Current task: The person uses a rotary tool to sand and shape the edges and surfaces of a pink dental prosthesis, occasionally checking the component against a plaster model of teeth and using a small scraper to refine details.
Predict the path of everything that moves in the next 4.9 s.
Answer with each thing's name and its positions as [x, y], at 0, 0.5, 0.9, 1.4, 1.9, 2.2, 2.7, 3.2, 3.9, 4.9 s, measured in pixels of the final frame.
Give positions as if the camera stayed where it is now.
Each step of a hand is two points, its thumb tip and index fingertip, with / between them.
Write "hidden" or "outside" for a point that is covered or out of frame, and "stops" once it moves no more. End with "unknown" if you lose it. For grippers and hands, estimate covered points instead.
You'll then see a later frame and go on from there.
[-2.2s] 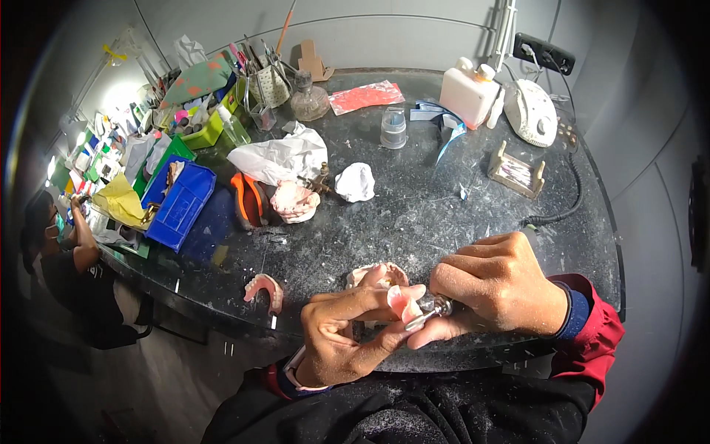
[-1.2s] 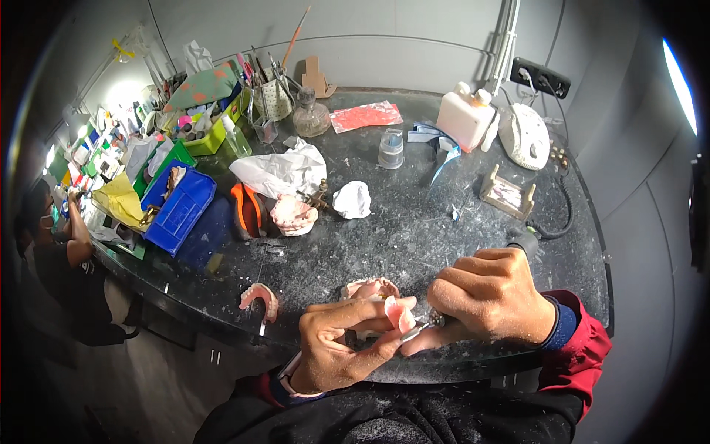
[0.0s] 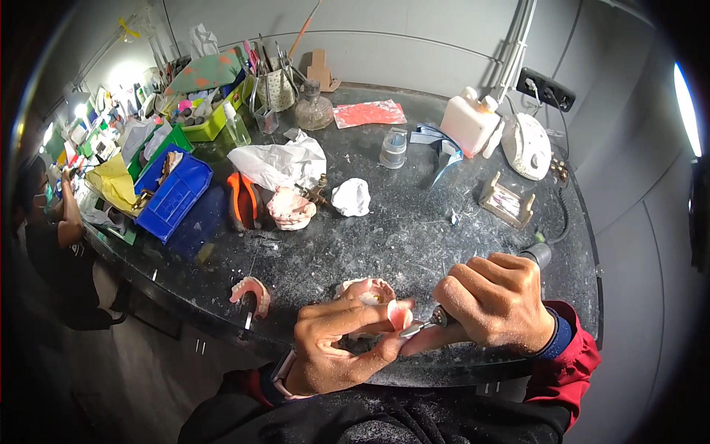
pink partial denture: [399, 315] [400, 317] [388, 328] [394, 334] [394, 332] [394, 330] [392, 327] [392, 328] [383, 313] [382, 315]
corded rotary handpiece: [443, 316] [444, 321] [445, 325] [438, 330] [437, 335] [438, 330] [437, 330] [438, 334] [437, 331] [437, 342]
left hand: [404, 335]/[403, 310] [403, 335]/[405, 306] [401, 341]/[395, 314] [390, 342]/[383, 340] [391, 344]/[380, 344] [393, 341]/[380, 340] [389, 337]/[380, 335] [388, 334]/[377, 337] [383, 345]/[373, 343] [380, 347]/[366, 350]

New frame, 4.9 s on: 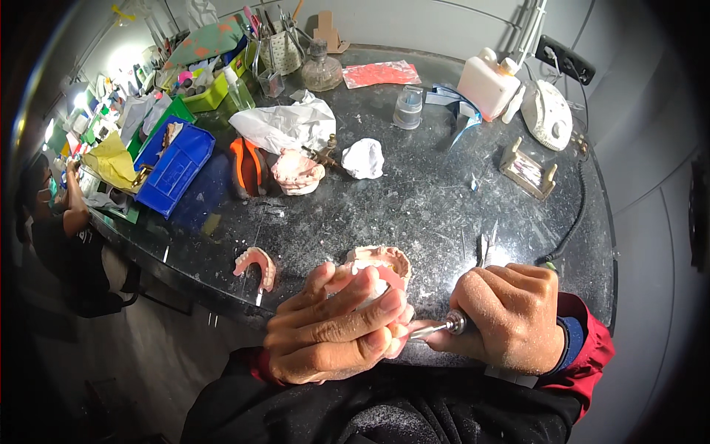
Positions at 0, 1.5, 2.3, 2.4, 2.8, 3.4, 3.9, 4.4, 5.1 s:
pink partial denture: [397, 290] [400, 309] [409, 310] [407, 308] [405, 322] [415, 326] [421, 314] [431, 291] [409, 301]
corded rotary handpiece: [457, 322] [461, 313] [460, 315] [455, 316] [453, 331] [459, 323] [459, 330] [487, 350] [478, 325]
left hand: [394, 326]/[379, 331] [399, 329]/[402, 263] [401, 331]/[415, 261] [404, 331]/[412, 260] [414, 327]/[389, 302] [412, 334]/[402, 323] [415, 333]/[404, 326] [417, 328]/[412, 324] [410, 343]/[394, 253]
right hand: [414, 343]/[470, 309] [412, 332]/[482, 301] [425, 325]/[479, 300] [424, 325]/[483, 301] [416, 342]/[460, 306] [410, 342]/[469, 307] [409, 349]/[465, 313] [448, 323]/[428, 298] [414, 354]/[471, 301]

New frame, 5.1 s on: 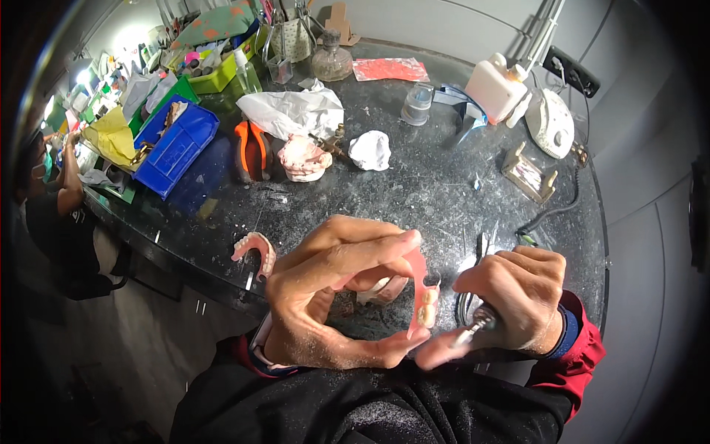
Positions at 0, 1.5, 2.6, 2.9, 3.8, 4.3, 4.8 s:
pink partial denture: [423, 291] [411, 278] [405, 287] [403, 289] [407, 282] [407, 283] [418, 296]
corded rotary handpiece: [485, 319] [466, 302] [461, 302] [461, 301] [456, 300] [463, 298] [501, 303]
left hand: [420, 334]/[412, 241] [413, 316]/[393, 243] [414, 316]/[384, 251] [413, 318]/[380, 255] [410, 309]/[379, 251] [418, 308]/[391, 257] [423, 310]/[408, 275]
right hand: [420, 346]/[479, 295] [410, 342]/[485, 292] [411, 334]/[483, 293] [411, 335]/[479, 292] [414, 315]/[458, 274] [416, 326]/[458, 276] [437, 326]/[449, 277]

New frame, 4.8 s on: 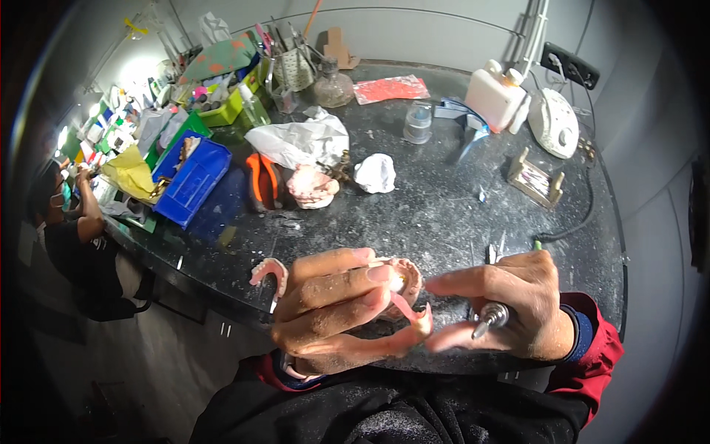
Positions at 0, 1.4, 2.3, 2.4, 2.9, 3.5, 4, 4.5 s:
pink partial denture: [410, 313] [421, 309] [432, 368] [438, 374] [433, 368] [432, 369] [433, 369] [437, 375]
corded rotary handpiece: [495, 315] [539, 296] [509, 314] [485, 331] [477, 343] [476, 348] [477, 341] [488, 335]
left hand: [422, 326]/[391, 296] [412, 340]/[397, 298] [409, 375]/[407, 350] [424, 382]/[426, 362] [430, 371]/[433, 350] [430, 375]/[432, 354] [429, 374]/[430, 356] [430, 383]/[428, 354]
right hand: [432, 340]/[442, 293] [457, 314]/[462, 285] [470, 409]/[464, 321] [458, 407]/[466, 330] [449, 404]/[461, 344] [446, 406]/[468, 345] [446, 404]/[467, 340] [451, 409]/[477, 332]

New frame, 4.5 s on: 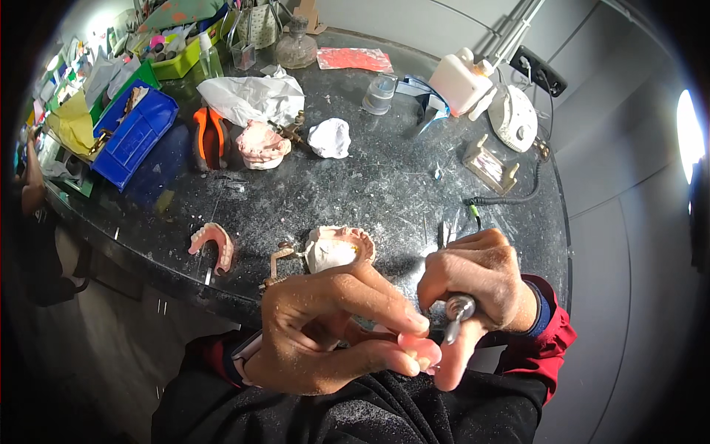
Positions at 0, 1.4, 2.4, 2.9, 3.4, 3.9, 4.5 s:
pink partial denture: [419, 351] [386, 367] [387, 360] [392, 357] [398, 349] [405, 355] [411, 347]
corded rotary handpiece: [460, 307] [437, 310] [441, 313] [441, 314] [441, 314] [437, 311] [446, 309]
left hand: [410, 359]/[409, 328] [393, 352]/[394, 332] [401, 352]/[381, 340] [393, 352]/[398, 336] [391, 352]/[396, 337] [391, 354]/[390, 340] [396, 355]/[398, 337]
right hand: [430, 387]/[448, 305] [412, 355]/[446, 293] [405, 359]/[459, 297] [410, 359]/[455, 296] [409, 359]/[453, 297] [416, 371]/[443, 297] [423, 376]/[447, 302]

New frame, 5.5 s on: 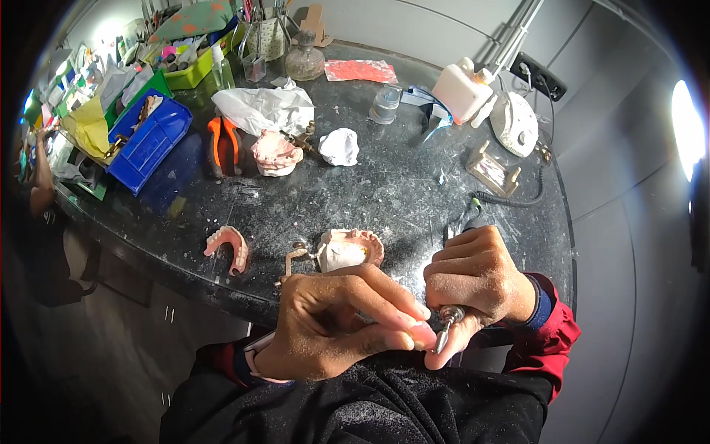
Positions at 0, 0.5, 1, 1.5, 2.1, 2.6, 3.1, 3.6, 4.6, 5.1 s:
pink partial denture: [419, 335] [418, 338] [421, 346] [417, 348] [398, 316] [395, 310] [376, 297] [377, 296] [372, 308] [370, 310]
corded rotary handpiece: [451, 314] [450, 313] [446, 305] [444, 306] [483, 322] [437, 306] [425, 311] [422, 314] [416, 326] [420, 333]
left hand: [404, 342]/[405, 328] [403, 346]/[404, 332] [407, 346]/[406, 331] [404, 343]/[402, 328] [398, 330]/[378, 297] [379, 333]/[391, 328] [366, 322]/[376, 328] [371, 320]/[381, 333] [366, 317]/[375, 339] [358, 318]/[367, 339]
right hand: [424, 369]/[451, 305] [424, 369]/[448, 304] [433, 372]/[445, 297] [432, 366]/[442, 294] [405, 330]/[419, 299] [398, 353]/[433, 282] [391, 343]/[414, 282] [387, 343]/[428, 297] [384, 352]/[431, 311] [388, 354]/[432, 312]

